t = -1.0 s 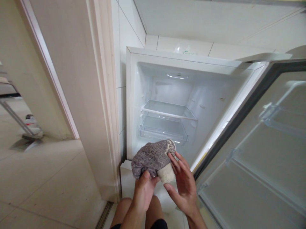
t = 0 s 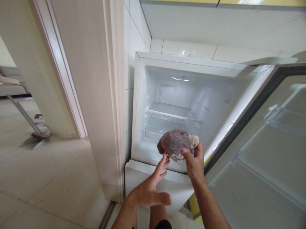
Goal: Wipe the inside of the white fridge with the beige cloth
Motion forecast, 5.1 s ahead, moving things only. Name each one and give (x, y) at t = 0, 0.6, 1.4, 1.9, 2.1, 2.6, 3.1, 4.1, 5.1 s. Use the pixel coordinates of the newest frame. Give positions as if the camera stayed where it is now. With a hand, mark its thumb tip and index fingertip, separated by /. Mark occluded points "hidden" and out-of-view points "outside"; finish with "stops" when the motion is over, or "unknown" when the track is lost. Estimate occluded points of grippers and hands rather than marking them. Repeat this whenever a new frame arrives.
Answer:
grey-beige patterned cloth: (177, 144) (171, 119) (157, 114) (153, 112) (153, 111) (166, 112) (176, 113) (154, 114) (153, 123)
left hand: (170, 202)/(168, 156) (138, 123)/(130, 117) (139, 123)/(132, 119) (139, 124)/(132, 123) stops
right hand: (183, 147)/(190, 137) (172, 121)/(180, 120) unknown

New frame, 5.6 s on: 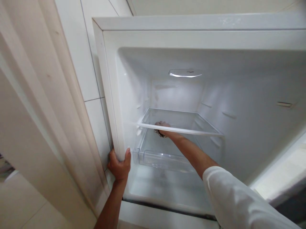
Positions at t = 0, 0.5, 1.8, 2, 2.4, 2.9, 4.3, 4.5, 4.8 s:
grey-beige patterned cloth: (161, 129) (181, 130) (206, 144) (212, 148) (203, 147) (173, 147) (188, 145) (182, 138) (172, 137)
left hand: (128, 148)/(118, 149) (127, 148)/(118, 148) (130, 148)/(119, 146) (130, 149)/(120, 146) (128, 153)/(120, 147) (126, 200)/(130, 194) (169, 167)/(169, 154) (167, 166)/(169, 154) (162, 166)/(168, 154)
right hand: (158, 128)/(157, 127) (177, 128)/(176, 127) unknown

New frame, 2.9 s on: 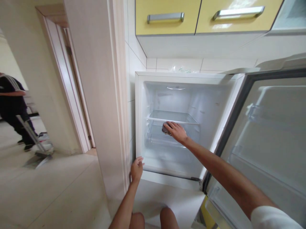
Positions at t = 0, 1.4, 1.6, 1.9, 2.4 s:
grey-beige patterned cloth: (168, 128) (179, 131) (176, 128) (169, 127) (158, 127)
left hand: (141, 160)/(143, 158) (166, 143)/(166, 136) (165, 142)/(166, 136) stops
right hand: (170, 130)/(164, 125) (185, 122)/(179, 120) (182, 120)/(176, 119) unknown

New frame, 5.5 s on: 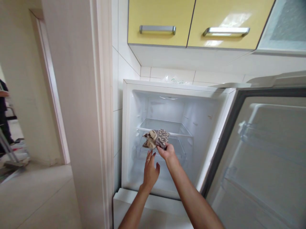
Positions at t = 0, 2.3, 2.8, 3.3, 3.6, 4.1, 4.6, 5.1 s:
grey-beige patterned cloth: hidden (154, 116) (181, 122) (185, 131) (169, 129) (151, 127) stops
left hand: (155, 163)/(156, 153) (159, 121)/(156, 116) (181, 125)/(183, 123) (181, 134)/(185, 133) (165, 132)/(170, 130) (152, 134)/(156, 124) (151, 131)/(154, 127) (152, 131)/(154, 127)

